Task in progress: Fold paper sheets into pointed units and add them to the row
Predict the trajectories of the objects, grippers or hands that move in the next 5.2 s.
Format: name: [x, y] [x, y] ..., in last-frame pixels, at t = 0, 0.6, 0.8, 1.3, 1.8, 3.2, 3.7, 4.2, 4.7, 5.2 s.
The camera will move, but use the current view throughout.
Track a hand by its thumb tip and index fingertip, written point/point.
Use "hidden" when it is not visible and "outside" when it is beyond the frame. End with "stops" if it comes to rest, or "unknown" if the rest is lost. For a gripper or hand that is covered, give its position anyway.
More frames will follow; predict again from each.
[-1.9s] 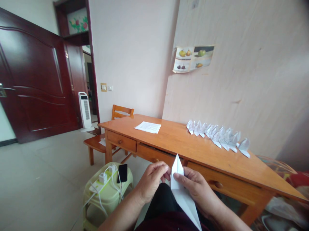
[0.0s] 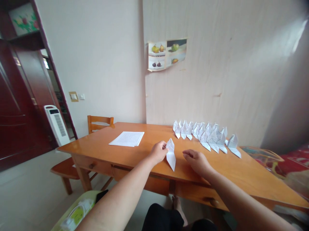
left hand: [168, 150]/[168, 149] [168, 151]/[171, 147] [170, 149]/[172, 145] [175, 147]/[176, 144] [177, 140]/[176, 141] [182, 144]/[182, 149] [182, 143]/[181, 148] [182, 143]/[181, 148] [182, 141]/[180, 145] [178, 138]/[178, 142]
right hand: [184, 155]/[181, 154] [185, 150]/[183, 151] [184, 142]/[182, 144] [179, 137]/[178, 140] [179, 137]/[178, 139] [180, 141]/[179, 141] [182, 142]/[180, 141] [182, 142]/[181, 143] [182, 141]/[181, 142] [181, 141]/[177, 138]

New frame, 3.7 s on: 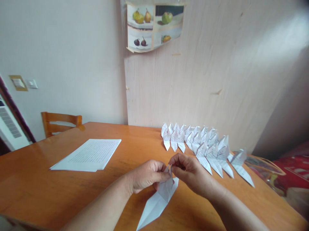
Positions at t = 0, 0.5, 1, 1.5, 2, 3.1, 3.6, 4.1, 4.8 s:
white origami paper crane: [163, 194] [162, 194] [160, 191] [160, 184] [160, 182] [160, 181] [159, 180] [160, 179] [162, 168]
left hand: [174, 177]/[171, 182] [174, 175]/[171, 181] [173, 171]/[169, 175] [168, 162]/[166, 167] [166, 159]/[165, 163] [167, 161]/[165, 165] [161, 165]/[164, 166] [162, 165]/[166, 160] [161, 163]/[160, 159]
right hand: [173, 170]/[171, 170] [174, 170]/[172, 171] [174, 167]/[172, 169] [172, 166]/[165, 160] [172, 170]/[164, 156] [173, 163]/[167, 160] [175, 169]/[168, 164] [173, 177]/[165, 173] [172, 164]/[173, 164]

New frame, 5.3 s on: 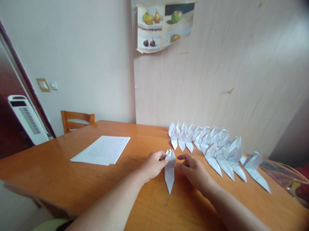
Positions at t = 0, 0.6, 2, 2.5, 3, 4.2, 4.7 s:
left hand: [169, 162]/[171, 161] [171, 163]/[171, 162] [170, 162]/[169, 166] [171, 163]/[166, 167] [171, 161]/[167, 165] [171, 158]/[168, 161] [172, 159]/[168, 161]
right hand: [178, 164]/[177, 160] [177, 161]/[174, 163] [177, 163]/[177, 167] [177, 163]/[180, 168] [177, 161]/[179, 167] [177, 158]/[180, 164] [177, 158]/[179, 164]

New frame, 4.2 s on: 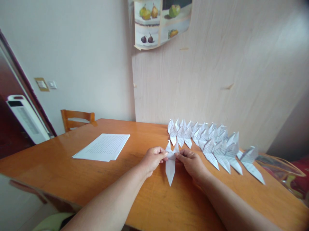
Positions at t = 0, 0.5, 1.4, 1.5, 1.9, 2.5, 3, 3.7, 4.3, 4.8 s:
white origami paper crane: [170, 162] [171, 162] [171, 163] [171, 163] [172, 163] [172, 160] [182, 157] [173, 165] stops
left hand: [169, 153]/[166, 156] [170, 154]/[166, 157] [170, 155]/[167, 160] [170, 155]/[167, 160] [169, 157]/[168, 160] [168, 157]/[169, 153] [170, 154]/[172, 147] [172, 157]/[172, 158] [169, 158]/[166, 162] [167, 159]/[162, 162]
right hand: [175, 153]/[178, 159] [175, 153]/[178, 159] [176, 156]/[177, 160] [176, 157]/[177, 161] [177, 158]/[175, 160] [178, 156]/[177, 156] [184, 154]/[182, 153] [177, 159]/[176, 159] [176, 160]/[180, 164] [177, 160]/[179, 163]

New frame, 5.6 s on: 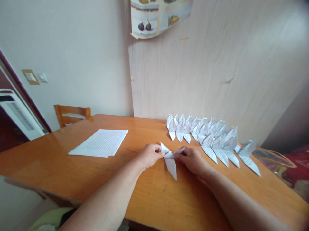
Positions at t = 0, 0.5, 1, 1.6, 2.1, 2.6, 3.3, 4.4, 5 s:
left hand: [166, 154]/[160, 157] [168, 155]/[171, 154] [167, 159]/[172, 156] [167, 158]/[171, 157] [166, 159]/[171, 156] [167, 158]/[171, 156] [165, 158]/[165, 159] [169, 156]/[169, 154] [165, 152]/[163, 154]
right hand: [176, 155]/[176, 158] [177, 156]/[175, 154] [175, 156]/[175, 157] [175, 157]/[175, 158] [175, 157]/[175, 158] [179, 155]/[176, 155] [191, 144]/[188, 143] [176, 154]/[174, 156] [177, 155]/[179, 159]

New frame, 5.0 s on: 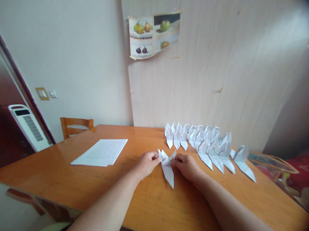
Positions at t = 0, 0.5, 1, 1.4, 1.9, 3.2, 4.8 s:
white origami paper crane: [167, 166] [168, 166] [167, 166] [168, 167] [167, 165] [192, 151] [192, 151]
left hand: [162, 159]/[160, 162] [162, 161]/[159, 164] [163, 161]/[164, 162] [165, 166]/[164, 164] [164, 163]/[162, 165] [187, 151]/[186, 150] [174, 146]/[174, 147]

